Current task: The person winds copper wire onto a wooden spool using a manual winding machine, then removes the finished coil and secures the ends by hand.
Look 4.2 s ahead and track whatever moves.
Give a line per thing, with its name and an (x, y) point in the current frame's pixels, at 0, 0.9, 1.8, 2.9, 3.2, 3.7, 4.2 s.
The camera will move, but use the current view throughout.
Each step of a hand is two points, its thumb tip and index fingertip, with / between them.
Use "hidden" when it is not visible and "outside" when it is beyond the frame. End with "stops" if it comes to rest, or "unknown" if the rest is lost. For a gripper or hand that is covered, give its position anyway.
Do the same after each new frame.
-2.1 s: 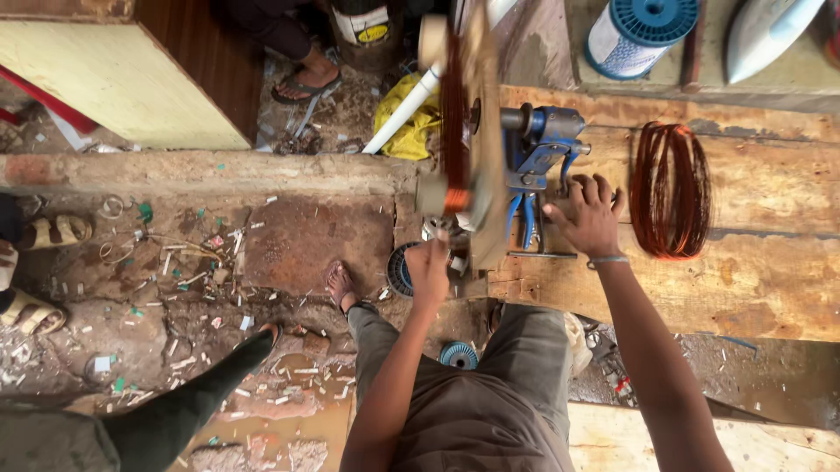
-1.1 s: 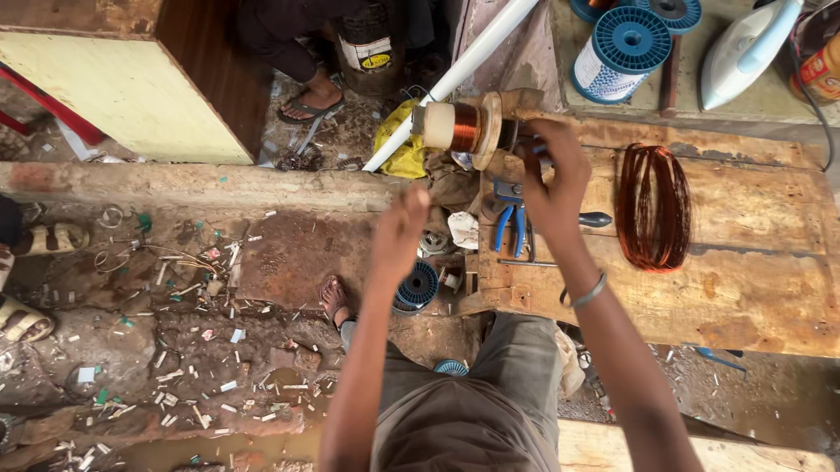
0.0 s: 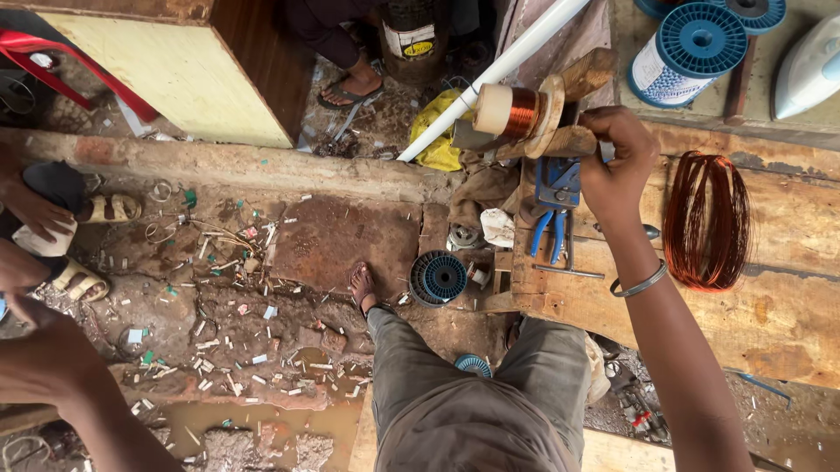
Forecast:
copper wire coil: (521, 113) hidden (509, 127) hidden hidden (526, 136) (504, 134)
wooden winding frame with two pegs: (549, 118) (533, 135) hidden hidden (522, 137) (523, 125) (523, 125)
left hand: (41, 303)/(9, 324) (521, 148)/(526, 133) (494, 104)/(505, 81) (492, 105)/(496, 98) (514, 152)/(519, 149) (493, 149)/(487, 165) (490, 176)/(502, 178)
right hand: (595, 150)/(589, 134) (547, 130)/(560, 126) (530, 96)/(547, 104) (530, 150)/(547, 146) (640, 264)/(637, 245) (496, 329)/(493, 313) (592, 131)/(600, 133)

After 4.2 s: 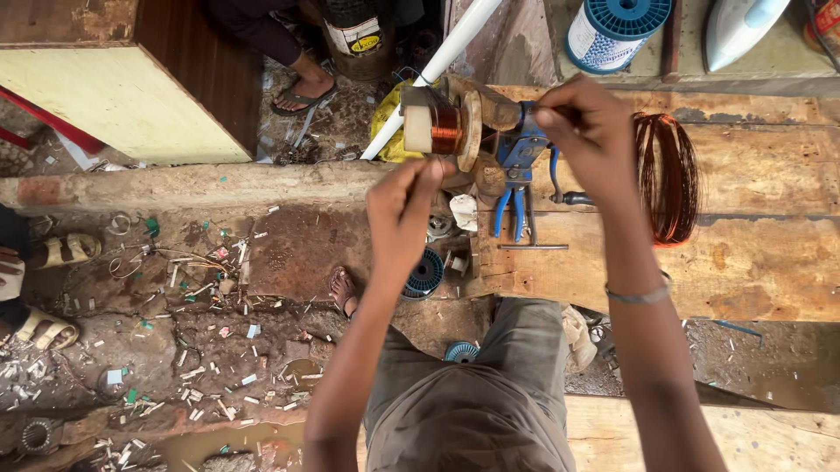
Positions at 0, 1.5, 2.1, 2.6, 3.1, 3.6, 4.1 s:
copper wire coil: (445, 130) (433, 103) (436, 106) (430, 108) (422, 102) (394, 116) (399, 302)
left hand: (438, 175)/(451, 174) (471, 22)/(441, 34) (470, 22)/(459, 31) (479, 28)/(453, 41) outside/(431, 21) outside/(372, 15) (353, 252)/(367, 283)
right hand: (532, 115)/(540, 116) (420, 179)/(406, 183) (427, 184)/(409, 179) (426, 182)/(409, 180) (423, 182)/(412, 182) (403, 182)/(398, 177) (416, 279)/(419, 275)

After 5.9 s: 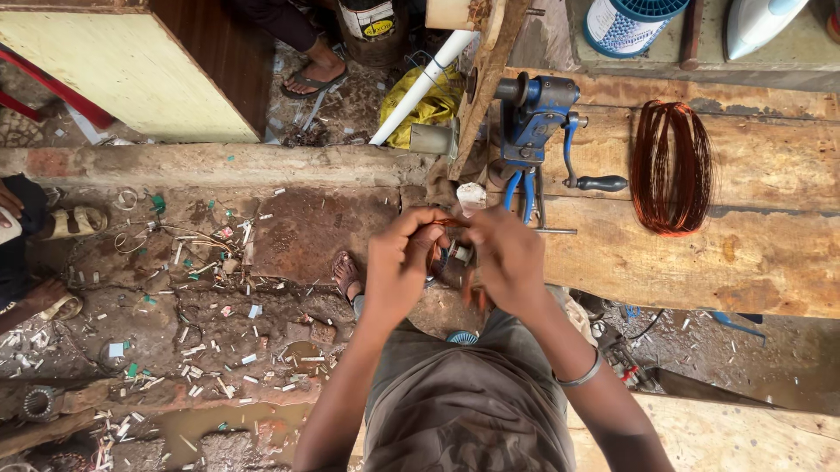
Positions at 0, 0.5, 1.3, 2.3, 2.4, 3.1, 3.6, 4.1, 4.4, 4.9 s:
copper wire coil: (457, 256) (470, 252) (474, 261) (457, 243) (451, 244) (675, 179) (668, 175) hidden hidden hidden
wooden winding frame with two pegs: (483, 81) (483, 81) (483, 81) (483, 81) (483, 81) (483, 81) (483, 81) (483, 81) (489, 116) (489, 80)
blue crank handle with black grip: (593, 182) (593, 182) (593, 182) (593, 182) (593, 182) (593, 182) (598, 188) (592, 192) (600, 189) (603, 154)
left hand: (432, 235)/(449, 216) (449, 239)/(465, 227) (464, 240)/(473, 235) (358, 210)/(368, 223) (341, 193)/(354, 212) (455, 288)/(462, 279) (459, 154)/(431, 127) (425, 222)/(441, 234) (432, 285)/(443, 303) (434, 290)/(443, 309)
right hand: (480, 230)/(461, 212) (485, 227)/(485, 220) (492, 226)/(488, 258) (531, 280)/(531, 280) (556, 284)/(554, 287) (715, 217)/(711, 218) (571, 168)/(570, 164) (565, 165)/(571, 140) (573, 164)/(580, 136) (585, 150)/(580, 126)

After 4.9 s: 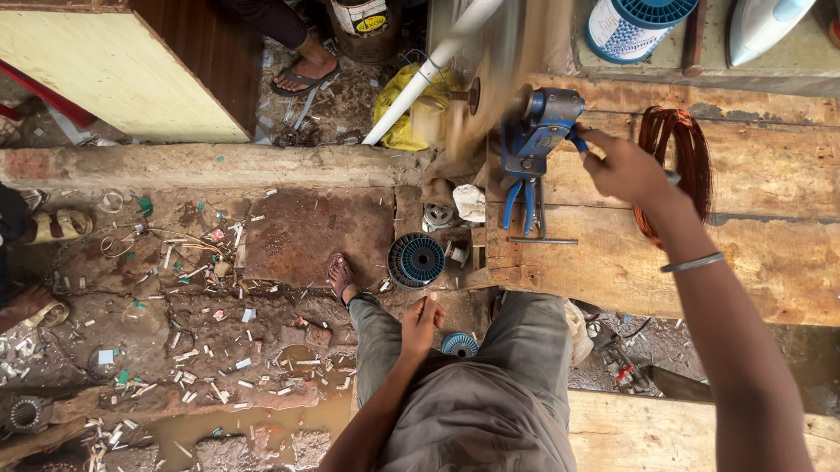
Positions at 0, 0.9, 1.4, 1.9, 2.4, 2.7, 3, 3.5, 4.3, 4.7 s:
wooden winding frame with two pegs: (488, 85) (481, 97) (478, 111) (485, 91) (479, 105) (474, 110) (481, 117) (484, 83) (481, 104) (471, 110)
blue crank handle with black grip: (604, 160) (609, 82) (585, 100) (576, 136) (567, 196) (593, 193) (623, 158) (613, 69) (566, 155) (576, 197)
copper wire coil: hidden (449, 141) (449, 130) (450, 119) (451, 106) (450, 107) (460, 80) (459, 89) (457, 103) (450, 105)
left hand: (432, 295)/(442, 314) (433, 306)/(435, 334) (430, 306)/(425, 333) (427, 298)/(422, 325) (436, 297)/(434, 322) (435, 297)/(434, 321) (434, 301)/(433, 328) (432, 302)/(434, 330) (433, 296)/(430, 322) (429, 294)/(430, 322)
right hand: (585, 156)/(579, 131) (619, 49)/(629, 66) (584, 81)/(590, 72) (568, 142)/(572, 125) (553, 202)/(573, 196) (593, 186)/(604, 188) (630, 142)/(636, 152) (617, 67)/(628, 69) (549, 180)/(571, 165) (582, 190)/(587, 183)

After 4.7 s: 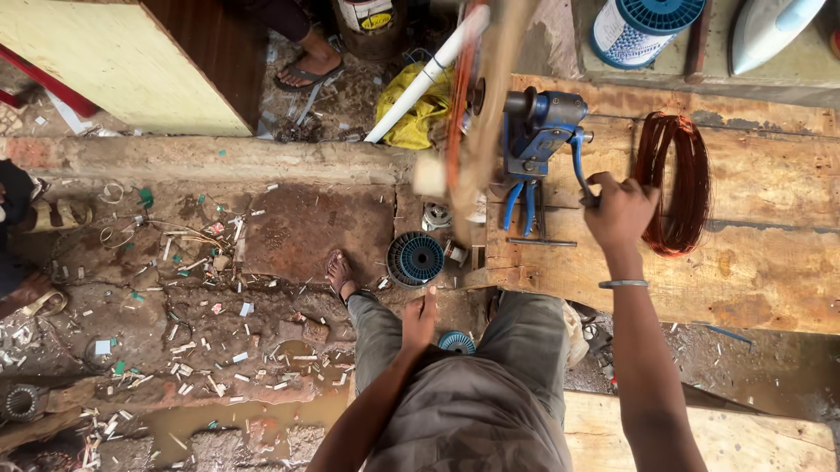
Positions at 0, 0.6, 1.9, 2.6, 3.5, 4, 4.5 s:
wooden winding frame with two pegs: (488, 105) (492, 126) (489, 105) (491, 113) (489, 119) (512, 86) (490, 104)
blue crank handle with black grip: (589, 198) (648, 97) (602, 200) (633, 73) (579, 187) (644, 153) (629, 73)
copper wire coil: (461, 98) (471, 169) (478, 77) (462, 107) (473, 140) (488, 80) (475, 76)
right hand: (591, 190)/(597, 183) (666, 82)/(650, 72) (604, 191)/(609, 186) (646, 65)/(636, 60) (576, 187)/(588, 179) (652, 149)/(650, 142) (630, 70)/(632, 59)

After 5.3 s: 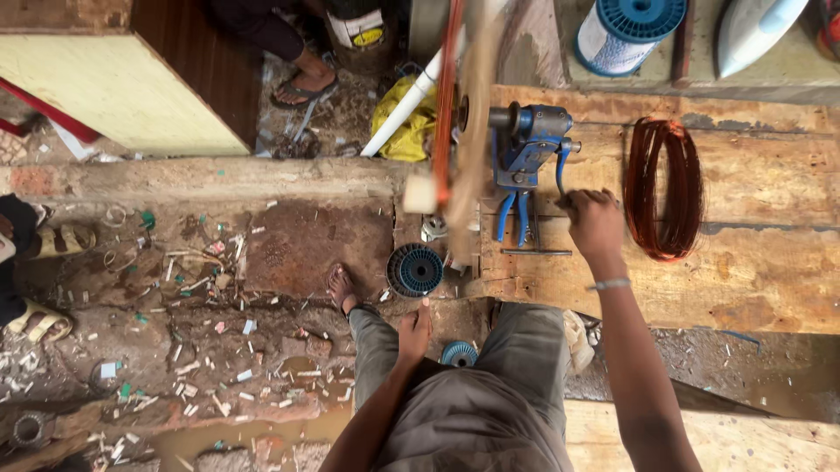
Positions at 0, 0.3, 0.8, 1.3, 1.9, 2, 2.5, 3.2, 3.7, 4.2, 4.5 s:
wooden winding frame with two pegs: (472, 118) (490, 125) (476, 108) (490, 129) (492, 126) (479, 111) (479, 109) (479, 123) (478, 112) (493, 124) (479, 121)
blue crank handle with black grip: (566, 199) (601, 196) (622, 86) (577, 148) (577, 208) (587, 204) (630, 106) (575, 146) (584, 206) (637, 118) (608, 80)
copper wire coil: (445, 105) (467, 116) (450, 107) (474, 120) (469, 122) (467, 110) (452, 102) (448, 117) (448, 107) (474, 115) (453, 118)
right hand: (567, 206)/(568, 198) (609, 189)/(611, 188) (632, 91)/(629, 76) (578, 126)/(586, 118) (581, 203)/(582, 201) (595, 202)/(595, 198) (642, 110)/(634, 97) (563, 151)/(574, 150) (588, 209)/(589, 199) (645, 115)/(651, 100) (610, 88)/(612, 70)

